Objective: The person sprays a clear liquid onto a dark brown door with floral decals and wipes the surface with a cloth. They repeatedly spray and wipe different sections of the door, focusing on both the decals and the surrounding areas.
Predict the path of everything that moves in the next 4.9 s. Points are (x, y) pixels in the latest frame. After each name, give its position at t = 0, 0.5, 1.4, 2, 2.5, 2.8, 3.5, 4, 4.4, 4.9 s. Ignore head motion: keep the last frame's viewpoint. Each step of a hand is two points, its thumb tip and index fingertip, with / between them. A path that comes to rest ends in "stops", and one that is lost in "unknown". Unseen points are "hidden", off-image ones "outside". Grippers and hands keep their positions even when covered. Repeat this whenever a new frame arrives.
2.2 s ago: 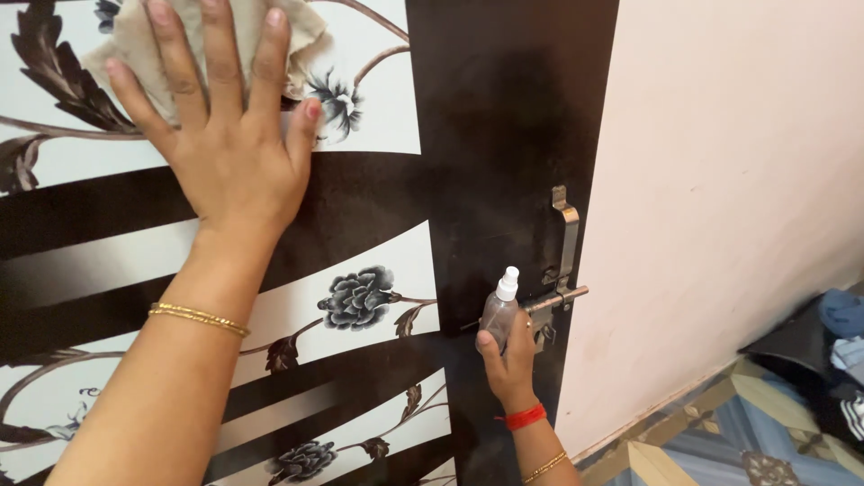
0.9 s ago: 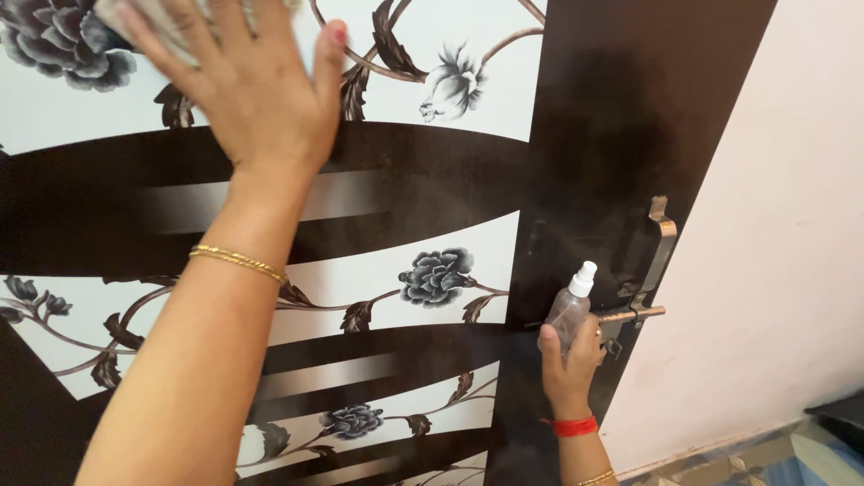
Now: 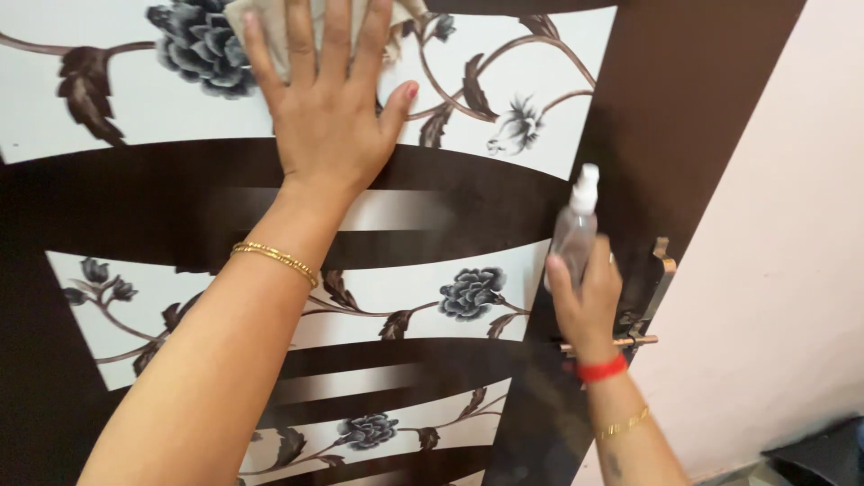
beige cleaning cloth: (324, 30) (100, 24) (473, 60) (172, 28) outside outside outside (16, 194) (48, 71) (16, 14)
clear spray bottle with white nozzle: (574, 234) (588, 68) (619, 84) (602, 89) (602, 97) (610, 106) (473, 90) (472, 93) (467, 92) (490, 91)
left hand: (413, 87)/outside (240, 34)/outside (507, 153)/(520, 67) (287, 72)/outside (96, 26)/outside (104, 106)/outside (52, 88)/outside (133, 224)/(43, 164) (190, 130)/(105, 51) (204, 29)/outside
right hand: (552, 257)/(575, 247) (550, 98)/(617, 60) (580, 123)/(651, 90) (568, 135)/(634, 93) (563, 144)/(629, 105) (570, 148)/(639, 110) (459, 134)/(508, 80) (452, 137)/(501, 77) (448, 130)/(498, 76) (468, 133)/(525, 83)

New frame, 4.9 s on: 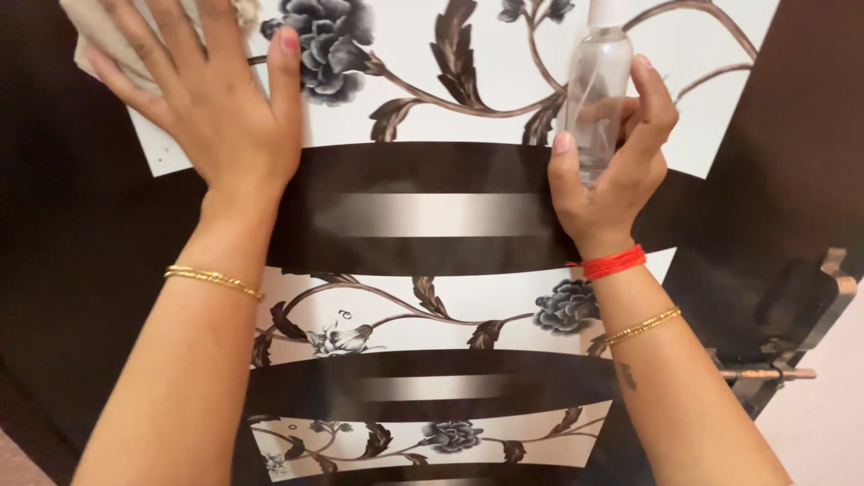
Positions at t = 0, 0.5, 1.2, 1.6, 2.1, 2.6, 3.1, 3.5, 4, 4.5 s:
beige cleaning cloth: (155, 34) (517, 40) (508, 88) (426, 85) (312, 80) (575, 121) (563, 124) (537, 163) (518, 184) (638, 224)
clear spray bottle with white nozzle: (598, 88) (635, 101) (681, 114) (685, 129) (703, 126) (637, 176) (600, 159) (508, 193) (309, 283) (360, 312)
left hand: (304, 36)/outside (561, 95)/(553, 21) (562, 160)/(556, 68) (514, 134)/(488, 64) (394, 141)/(345, 67) (602, 209)/(607, 158) (601, 211)/(587, 138) (514, 254)/(514, 195) (323, 321)/(305, 270) (375, 355)/(332, 318)
right hand: (567, 136)/(644, 78) (596, 145)/(675, 97) (634, 155)/(723, 110) (641, 164)/(732, 124) (654, 169)/(743, 130) (601, 220)/(690, 169) (554, 212)/(644, 168) (519, 241)/(538, 193) (484, 236)/(522, 169) (566, 247)/(622, 195)

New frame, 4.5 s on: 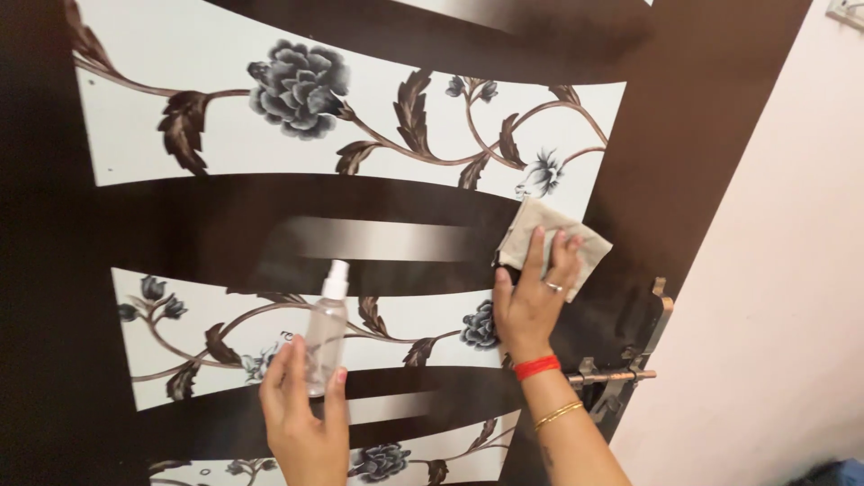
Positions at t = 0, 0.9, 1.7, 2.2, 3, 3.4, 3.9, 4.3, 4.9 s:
beige cleaning cloth: (551, 248) (490, 282) (526, 282) (479, 336) (524, 317) (478, 367) (456, 345) (522, 300) (491, 287)
clear spray bottle with white nozzle: (325, 332) (304, 273) (323, 281) (317, 281) (314, 287) (314, 290) (316, 291) (317, 297) (284, 303)
left hand: (341, 372)/(298, 339) (334, 311)/(286, 297) (346, 312)/(296, 295) (342, 313)/(293, 297) (340, 322)/(292, 311) (336, 325)/(296, 307) (337, 324)/(296, 310) (336, 331)/(293, 311) (310, 339)/(271, 325)
right hand: (499, 268)/(539, 227) (450, 312)/(458, 276) (472, 304)/(501, 270) (437, 355)/(458, 320) (471, 342)/(500, 304) (440, 386)/(455, 346) (423, 369)/(436, 324) (468, 322)/(496, 283) (440, 315)/(462, 268)

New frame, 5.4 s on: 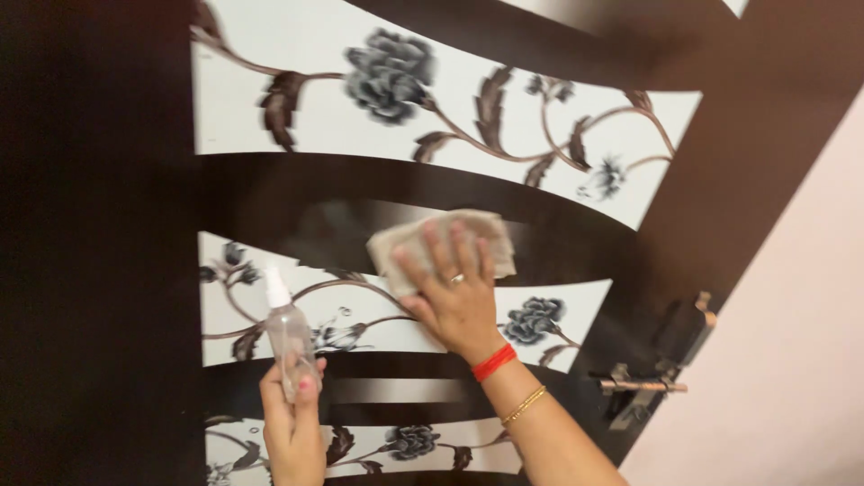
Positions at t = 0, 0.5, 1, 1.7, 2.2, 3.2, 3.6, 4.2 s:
beige cleaning cloth: (441, 251) (395, 223) (368, 240) (375, 186) (355, 203) (413, 168) (368, 184) (358, 228)
clear spray bottle with white nozzle: (289, 337) (286, 380) (259, 325) (261, 340) (268, 335) (288, 109) (280, 115) (284, 115)
left hand: (304, 381)/(298, 360) (298, 436)/(289, 399) (283, 376)/(264, 359) (277, 381)/(258, 367) (282, 372)/(256, 357) (301, 143)/(253, 112) stops
right hand: (407, 299)/(406, 252) (378, 276)/(355, 233) (360, 283)/(325, 247) (346, 247)/(326, 199) (344, 245)/(321, 222) (390, 223)/(369, 182) (352, 245)/(318, 199) (347, 278)/(312, 231)

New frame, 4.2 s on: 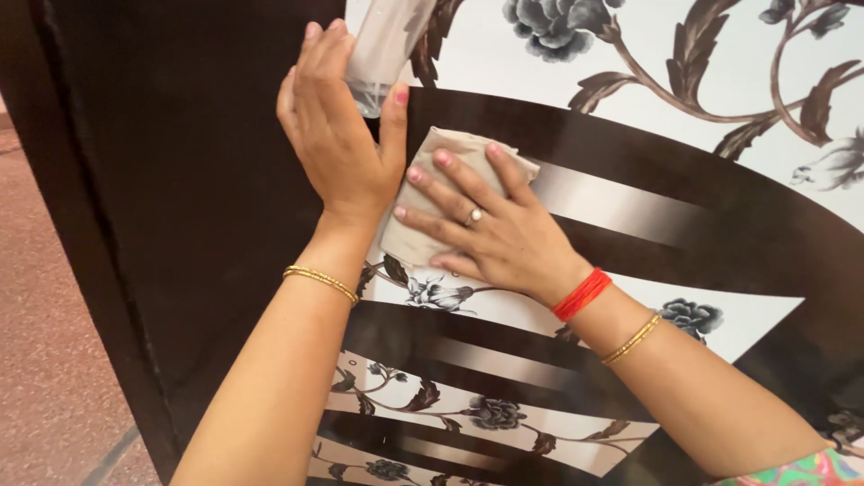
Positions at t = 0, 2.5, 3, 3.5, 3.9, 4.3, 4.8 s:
beige cleaning cloth: (452, 197) (589, 347) (649, 297) (646, 317) (605, 327) (569, 323) (522, 325)
clear spray bottle with white nozzle: (385, 45) hidden hidden (334, 165) (374, 171) (369, 203) (366, 207)
right hand: (429, 253)/(399, 193) (557, 354)/(591, 323) (609, 316)/(653, 285) (598, 323)/(648, 296) (549, 331)/(591, 302) (515, 321)/(552, 286) (478, 331)/(502, 293)

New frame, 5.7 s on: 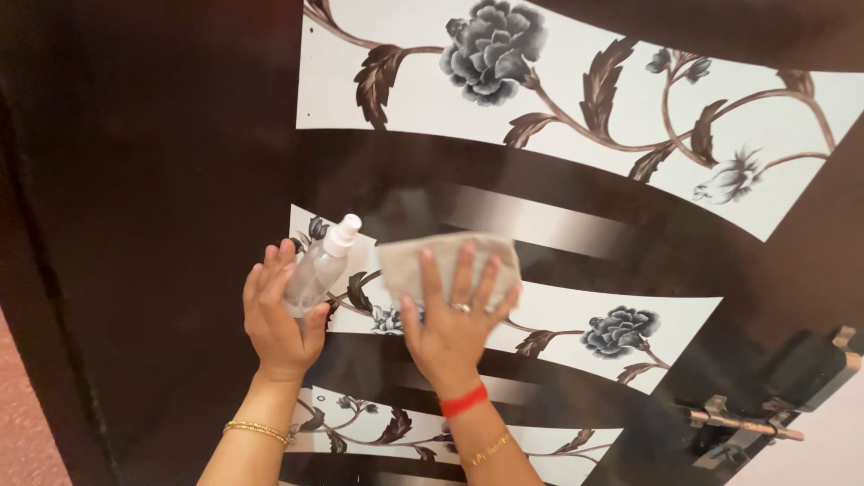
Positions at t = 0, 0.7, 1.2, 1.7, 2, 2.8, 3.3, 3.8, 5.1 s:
beige cleaning cloth: (450, 273) (351, 291) (361, 336) (385, 354) (376, 358) (534, 344) (661, 362) (787, 306) (752, 300)
clear spray bottle with white nozzle: (319, 267) (308, 270) (348, 339) (395, 342) (431, 361) (729, 390) (726, 389) (743, 402) (742, 400)
left hand: (326, 298)/(290, 266) (314, 308)/(284, 274) (345, 384)/(329, 353) (398, 385)/(388, 350) (424, 398)/(411, 356) (579, 393)/(574, 342) (649, 400)/(689, 379) (763, 356)/(819, 331) (735, 349)/(794, 324)
right hand: (407, 296)/(426, 254) (328, 331)/(321, 299) (357, 383)/(352, 336) (410, 398)/(412, 354) (429, 390)/(433, 351) (702, 404)/(731, 394) (708, 405)/(733, 395) (720, 411)/(741, 399) (720, 411)/(738, 399)

